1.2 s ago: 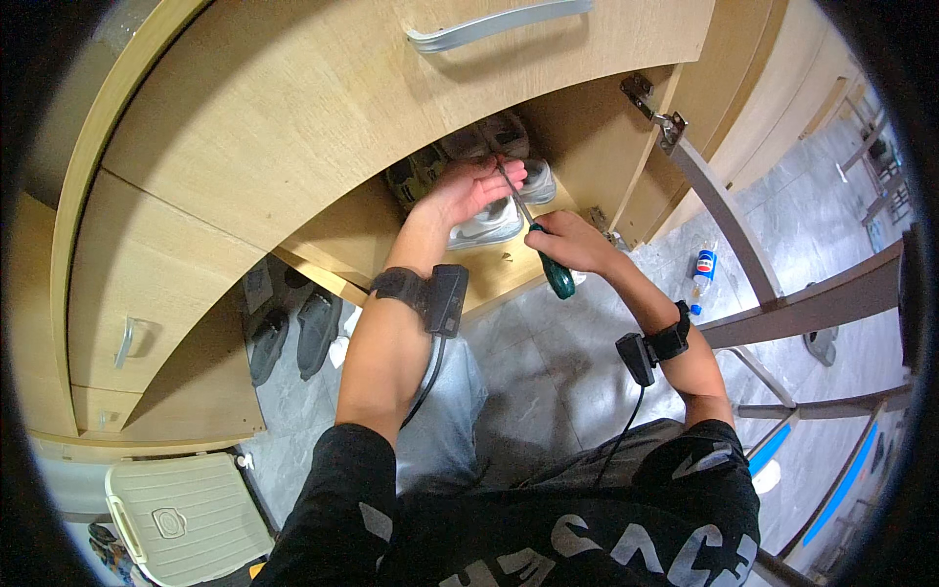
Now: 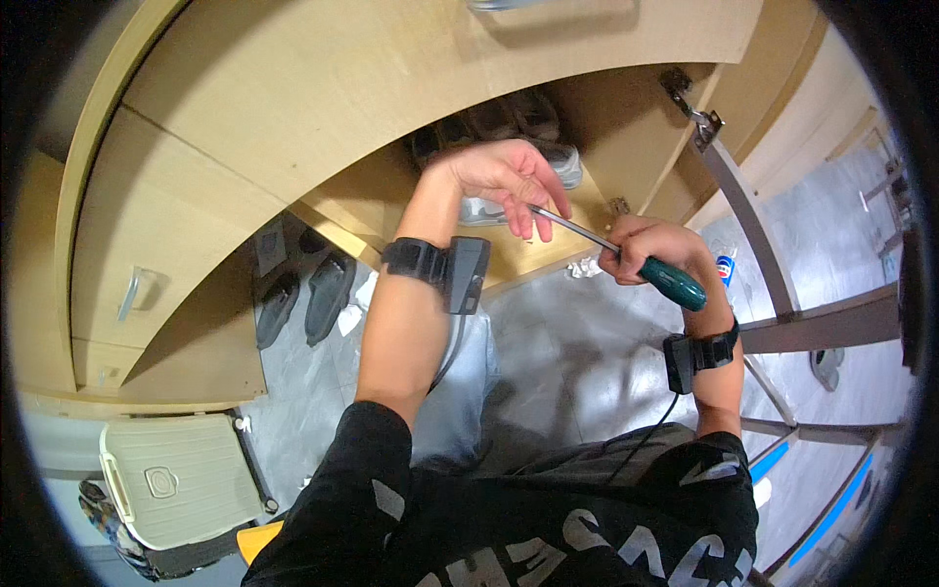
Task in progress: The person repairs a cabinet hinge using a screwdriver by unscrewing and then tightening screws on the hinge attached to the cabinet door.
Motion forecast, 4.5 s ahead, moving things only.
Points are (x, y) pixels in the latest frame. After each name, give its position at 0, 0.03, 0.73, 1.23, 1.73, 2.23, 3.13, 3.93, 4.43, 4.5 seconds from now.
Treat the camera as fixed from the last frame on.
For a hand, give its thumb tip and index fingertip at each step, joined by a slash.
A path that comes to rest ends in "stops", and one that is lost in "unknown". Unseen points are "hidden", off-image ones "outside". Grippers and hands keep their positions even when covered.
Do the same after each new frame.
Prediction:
green-handled screwdriver: (628, 257) (631, 258) (630, 270) (584, 235) (599, 136) (596, 126) (576, 100) (583, 93) stops
left hand: (548, 204)/(559, 215) (550, 204)/(562, 215) (545, 214)/(558, 224) (570, 125)/(580, 129) (559, 110)/(579, 120) (552, 115)/(571, 128) (531, 128)/(529, 130) (527, 116)/(529, 105) (521, 103)/(532, 105) (522, 106)/(531, 104)
right hand: (626, 268)/(641, 270) (630, 269)/(644, 270) (624, 286)/(642, 284) (577, 254)/(590, 262) (604, 118)/(587, 134) (605, 107)/(587, 125) (593, 87)/(579, 83) (598, 90)/(586, 73) stops

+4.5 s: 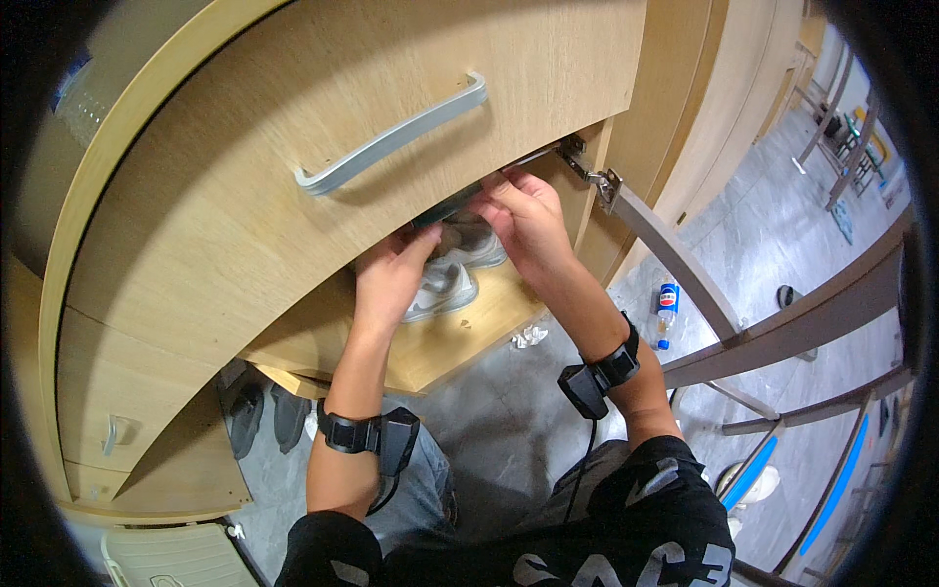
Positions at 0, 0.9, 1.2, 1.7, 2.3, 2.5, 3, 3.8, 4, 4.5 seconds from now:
green-handled screwdriver: (478, 188) (480, 195) (476, 189) (483, 188) hidden hidden hidden (498, 188) (495, 188) (494, 223)
left hand: (424, 217)/(434, 209) (456, 222)/(450, 208) (435, 216)/(440, 214) (437, 215)/(443, 216) (451, 215)/(459, 214) (431, 210)/(442, 216) (433, 199)/(449, 209) (500, 194)/(480, 192) (510, 194)/(481, 204) (503, 234)/(482, 244)
right hand: (494, 176)/(483, 160) (488, 183)/(476, 173) (495, 175)/(482, 160) (500, 176)/(490, 156) (509, 179)/(502, 161) (496, 173)/(484, 159) (515, 188)/(499, 185) (533, 204)/(523, 205) (550, 202)/(540, 202) (510, 223)/(502, 247)

